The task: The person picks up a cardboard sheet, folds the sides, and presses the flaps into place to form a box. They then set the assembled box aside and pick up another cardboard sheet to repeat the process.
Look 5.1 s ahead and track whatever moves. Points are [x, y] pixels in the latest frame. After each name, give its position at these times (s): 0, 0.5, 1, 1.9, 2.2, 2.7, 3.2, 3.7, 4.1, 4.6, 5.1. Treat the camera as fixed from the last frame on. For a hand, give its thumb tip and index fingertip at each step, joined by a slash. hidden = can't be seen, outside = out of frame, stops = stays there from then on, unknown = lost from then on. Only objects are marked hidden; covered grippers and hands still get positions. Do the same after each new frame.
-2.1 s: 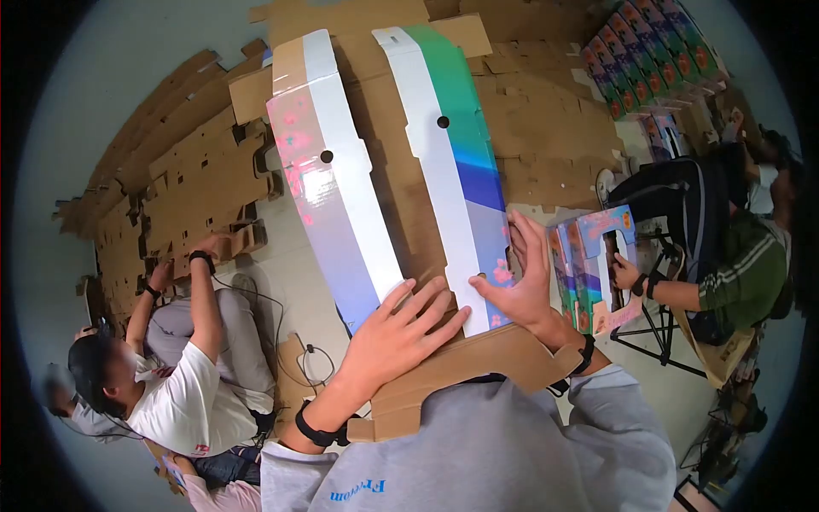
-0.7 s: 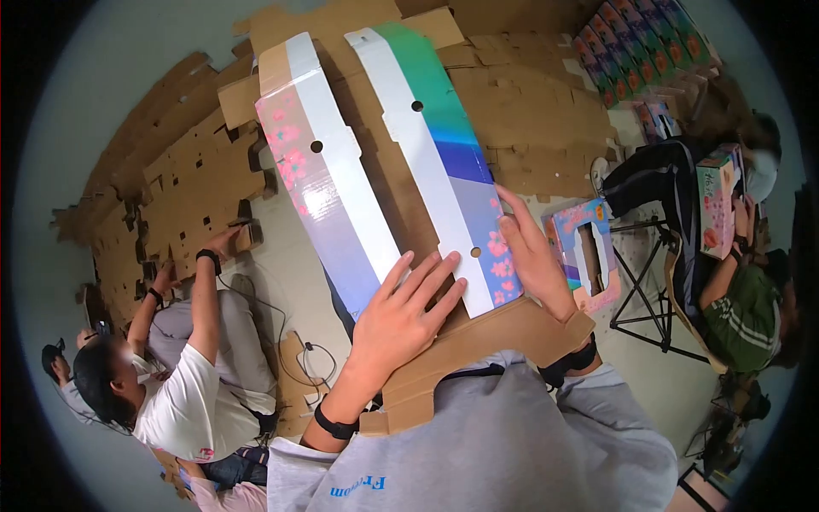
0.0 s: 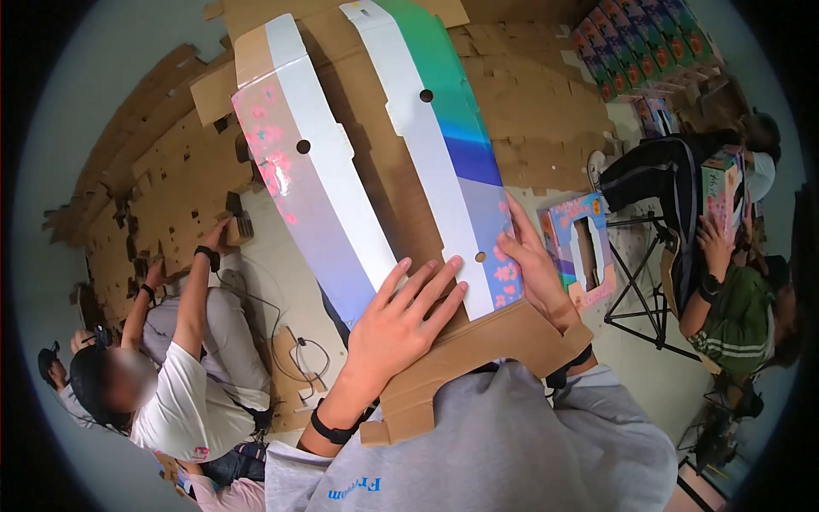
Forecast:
colorful printed cardboard fruit box: [384, 179] [384, 181] [380, 181] [376, 169] [371, 170] [376, 173] [385, 175] [376, 174] [388, 179] [392, 177] [411, 204]
left hand: [435, 312]/[458, 281] [435, 309]/[461, 279] [441, 307]/[476, 278] [456, 302]/[487, 262] [435, 297]/[450, 260] [377, 310]/[351, 270] [375, 309]/[365, 275] [266, 316]/[283, 263] [348, 316]/[290, 258] [324, 292]/[345, 276] [346, 323]/[365, 326]
right hand: [496, 233]/[495, 190] [497, 231]/[497, 190] [505, 216]/[495, 182] [613, 268]/[577, 215] [556, 208]/[518, 195] [534, 202]/[529, 198] [531, 208]/[527, 210] [488, 228]/[491, 197] [493, 253]/[502, 214] [515, 234]/[500, 206] [528, 262]/[519, 262]

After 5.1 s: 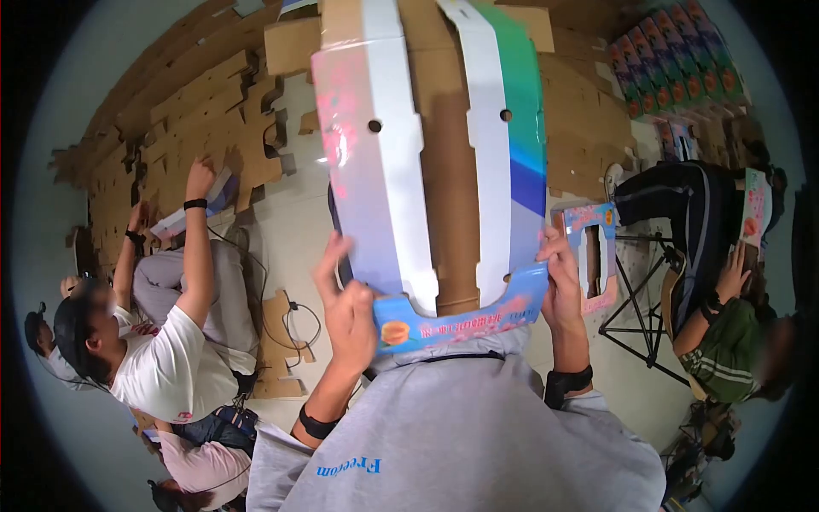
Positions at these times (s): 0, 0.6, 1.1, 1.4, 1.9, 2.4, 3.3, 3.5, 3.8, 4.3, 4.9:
colorful printed cardboard fruit box: [445, 179] [440, 189] [449, 233] [450, 239] [469, 261] [479, 247] [458, 253] [448, 279] [454, 280] [448, 261] [445, 244]
left hand: [364, 290]/[380, 297] [417, 289]/[427, 277] [441, 336]/[423, 338] [449, 334]/[425, 336] [427, 158]/[424, 79] [387, 116]/[373, 125] [255, 121]/[283, 129] [259, 153]/[288, 161] [313, 197]/[313, 166] [313, 153]/[337, 121] [318, 156]/[318, 130]
right hand: [549, 256]/[539, 254] [529, 252]/[550, 221] [464, 341]/[488, 324] [456, 336]/[489, 324] [512, 165]/[529, 118] [581, 137]/[590, 131] [590, 90]/[550, 82] [599, 110]/[550, 114] [585, 159]/[595, 138] [545, 136]/[557, 151] [542, 148]/[545, 179]

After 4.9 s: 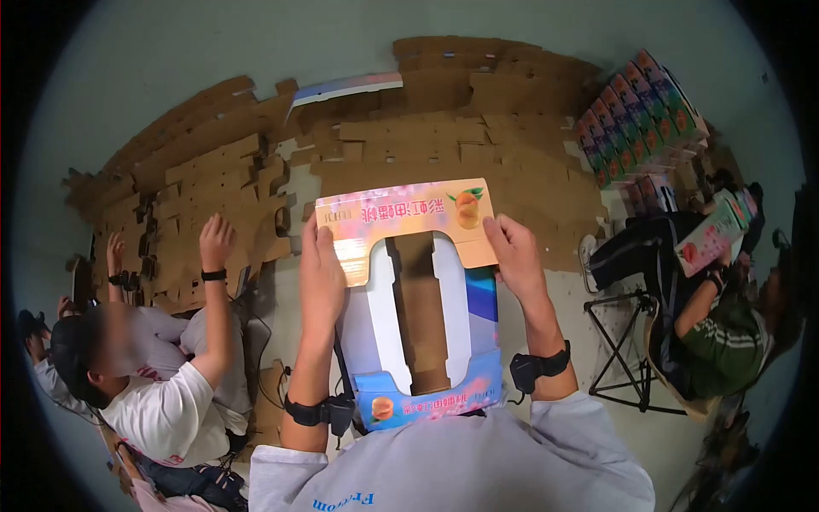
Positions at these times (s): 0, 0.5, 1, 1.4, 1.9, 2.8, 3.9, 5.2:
colorful printed cardboard fruit box: [417, 297] [420, 295] [424, 297] [425, 295] [424, 291] [430, 292] [538, 380] [553, 312]
left hand: [325, 227]/[325, 211] [327, 223]/[328, 211] [332, 223]/[327, 207] [338, 227]/[324, 207] [389, 296]/[390, 234] [392, 304]/[397, 266] [358, 320]/[359, 298] [301, 347]/[301, 323]
right hand: [488, 218]/[495, 244] [488, 216]/[499, 224] [492, 216]/[497, 229] [487, 217]/[498, 203] [448, 282]/[475, 219] [451, 288]/[443, 257] [544, 374]/[543, 379] [477, 260]/[488, 260]

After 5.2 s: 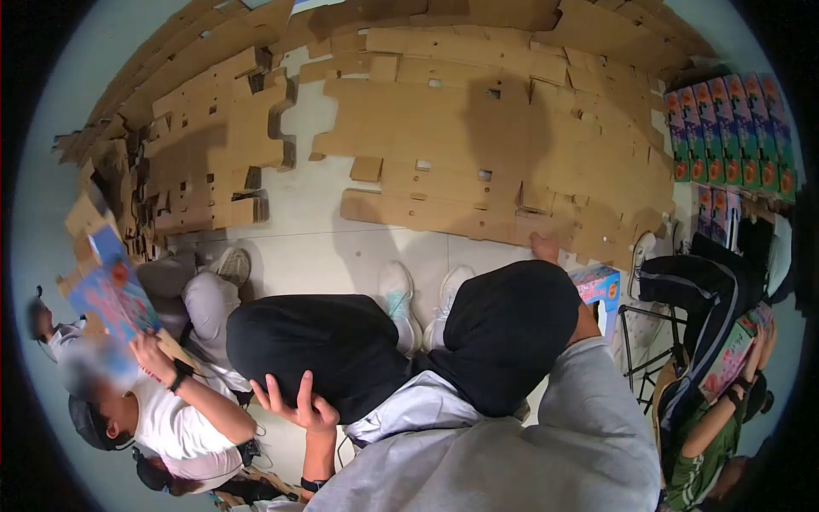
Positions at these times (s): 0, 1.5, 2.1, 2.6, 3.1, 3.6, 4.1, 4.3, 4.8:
colorful printed cardboard box sheet: [454, 141] [452, 130] [420, 299] [445, 359] [405, 261] [405, 296] [418, 276] stops
left hand: [307, 398]/[304, 371] [385, 349]/[392, 331] [340, 393]/[353, 393] [326, 470]/[349, 483] [266, 368]/[291, 347] [336, 460]/[333, 421] [357, 408]/[381, 390] [348, 404]/[382, 392] [348, 399]/[380, 389]
right hand: [530, 234]/[542, 233] [622, 166]/[606, 168] [446, 452]/[437, 437] [671, 304]/[623, 301] [587, 348]/[492, 377] [531, 400]/[480, 391] [517, 381]/[515, 378] [572, 373]/[582, 352] [565, 396]/[574, 374]

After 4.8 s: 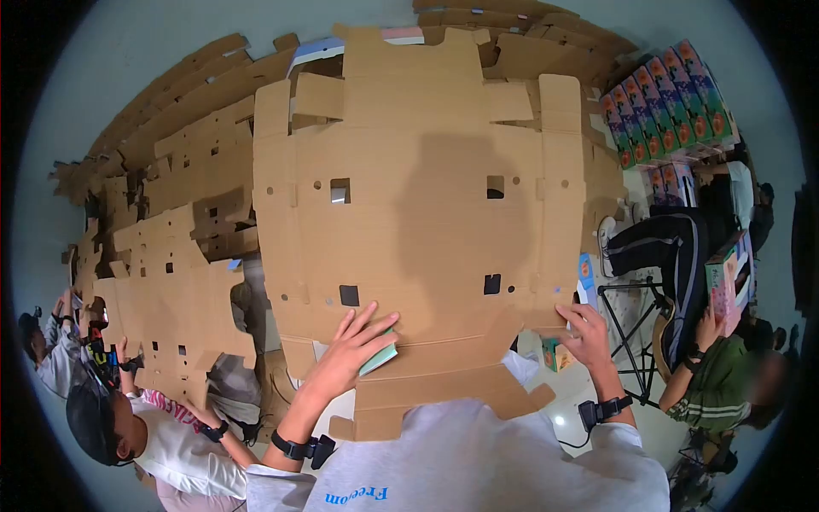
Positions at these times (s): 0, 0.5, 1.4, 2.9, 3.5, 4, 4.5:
colorful printed cardboard box sheet: [420, 233] [422, 232] [441, 243] [456, 260] [462, 260] [459, 263] [455, 257]
left hand: [366, 361]/[395, 337] [381, 362]/[415, 342] [409, 372]/[429, 338] [447, 406]/[436, 397] [401, 393]/[426, 376] [406, 413]/[401, 403] [411, 377]/[406, 362]
right hand: [559, 334]/[559, 306] [530, 355]/[524, 333] [464, 364]/[481, 357] [471, 385]/[474, 382] [468, 368]/[471, 363] [479, 345]/[473, 347] [589, 311]/[573, 301]

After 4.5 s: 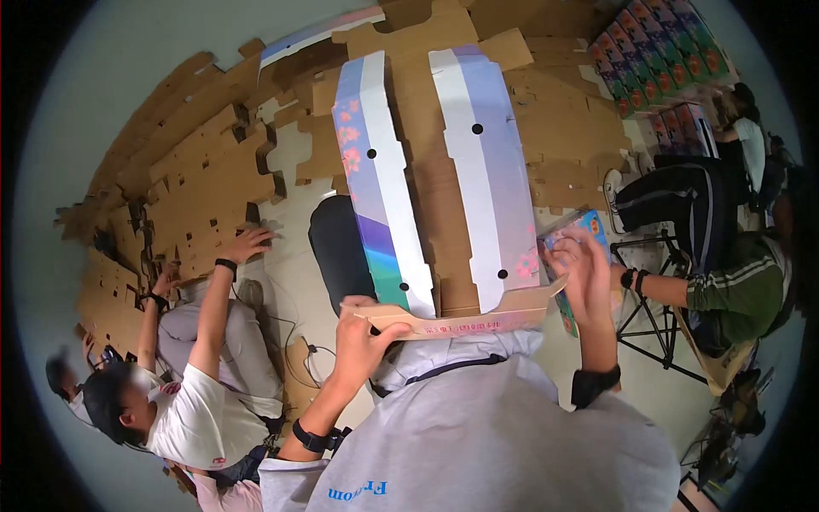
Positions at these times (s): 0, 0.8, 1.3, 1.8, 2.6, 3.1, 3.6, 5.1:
colorful printed cardboard box sheet: [433, 198] [425, 193] [409, 200] [409, 199] [412, 201] [414, 194] [428, 211] [424, 211]
left hand: [405, 331]/[399, 317] [412, 332]/[397, 330] [392, 324]/[366, 329] [401, 315]/[374, 320] [384, 309]/[364, 327] [426, 295]/[426, 286] [438, 308]/[425, 307] [294, 130]/[278, 124]
right hand: [584, 241]/[567, 233] [537, 249]/[536, 231] [518, 245]/[524, 217] [519, 238]/[522, 219] [510, 239]/[519, 216] [498, 247]/[498, 226] [454, 296]/[473, 289] [531, 85]/[526, 81]

